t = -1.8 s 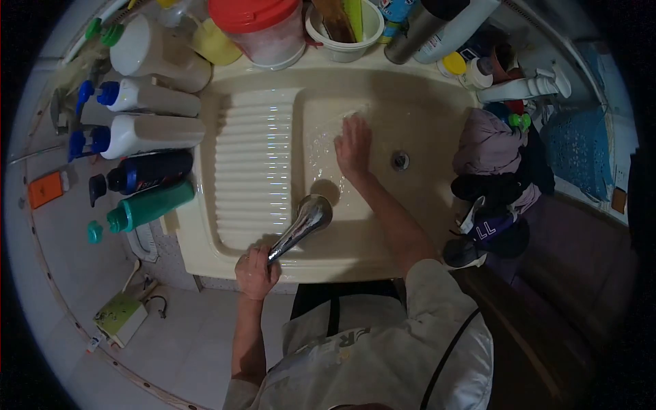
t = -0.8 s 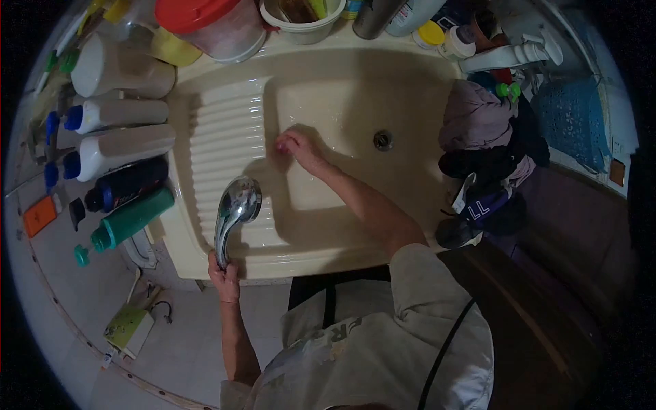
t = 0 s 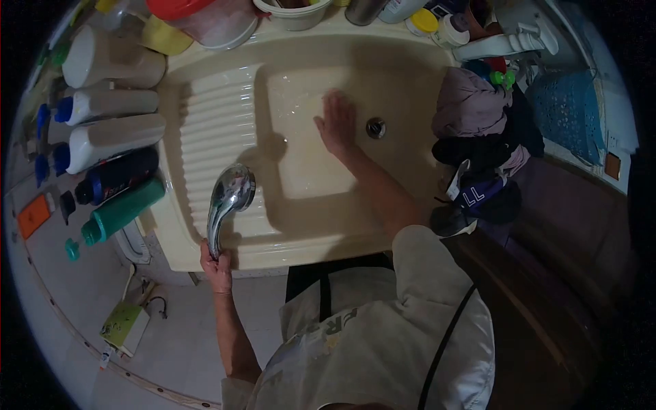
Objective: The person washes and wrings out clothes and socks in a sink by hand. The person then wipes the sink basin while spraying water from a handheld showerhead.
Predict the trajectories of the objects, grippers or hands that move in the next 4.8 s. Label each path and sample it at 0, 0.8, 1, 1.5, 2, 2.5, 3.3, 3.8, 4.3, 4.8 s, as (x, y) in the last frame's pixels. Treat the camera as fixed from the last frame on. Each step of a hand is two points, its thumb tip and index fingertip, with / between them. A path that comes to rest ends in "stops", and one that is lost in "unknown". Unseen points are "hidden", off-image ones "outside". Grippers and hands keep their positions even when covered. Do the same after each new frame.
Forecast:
right hand: (310, 124)/(318, 100) (275, 108)/(275, 88) (319, 93)/(331, 77) (321, 111)/(337, 92) (346, 84)/(368, 73) (336, 175)/(336, 176) (290, 110)/(303, 87) (322, 88)/(346, 73) (294, 140)/(292, 119) (303, 135)/(308, 109)

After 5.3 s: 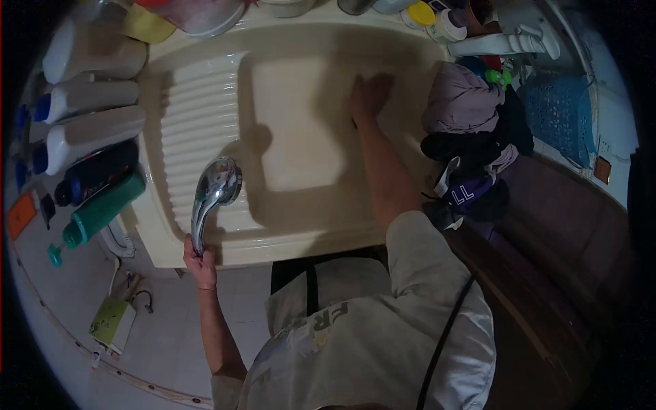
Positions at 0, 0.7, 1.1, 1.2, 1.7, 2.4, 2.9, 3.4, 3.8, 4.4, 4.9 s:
chrome handheld showerhead: (217, 186) (220, 184) (219, 186) (219, 185) (219, 186) (260, 199) (261, 207) stops
left hand: (208, 247)/(202, 246) (208, 248)/(203, 244) (208, 247)/(201, 247) (207, 247)/(200, 247) (207, 247)/(200, 249) (225, 253)/(218, 245) (232, 259)/(225, 247) (231, 260)/(223, 249) (212, 282)/(198, 271) (189, 301)/(182, 295) (179, 309)/(173, 305)
right hand: (357, 74)/(383, 70) (326, 149)/(330, 147) (289, 117)/(298, 92) (311, 98)/(331, 78) (347, 70)/(373, 65) (342, 192)/(350, 187) (333, 189)/(340, 184) (329, 157)/(338, 129) (347, 142)/(364, 119) stops

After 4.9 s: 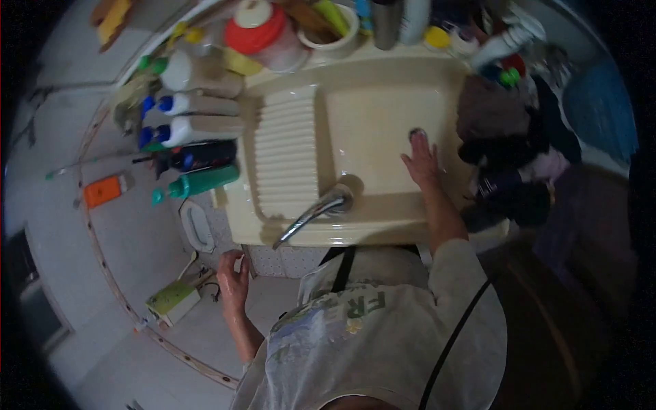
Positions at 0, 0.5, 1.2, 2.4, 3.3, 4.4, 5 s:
chrome handheld showerhead: (329, 203) (329, 203) (329, 203) (287, 171) (231, 201) (328, 201) (327, 202)
left hand: (244, 258)/(240, 254) (106, 165)/(112, 157) (84, 122)/(97, 107) (285, 208)/(277, 199) (245, 232)/(235, 230) (319, 217)/(314, 204) (318, 216)/(314, 206)
right hand: (404, 156)/(416, 135) (405, 178)/(406, 162) (418, 207)/(421, 208) stops

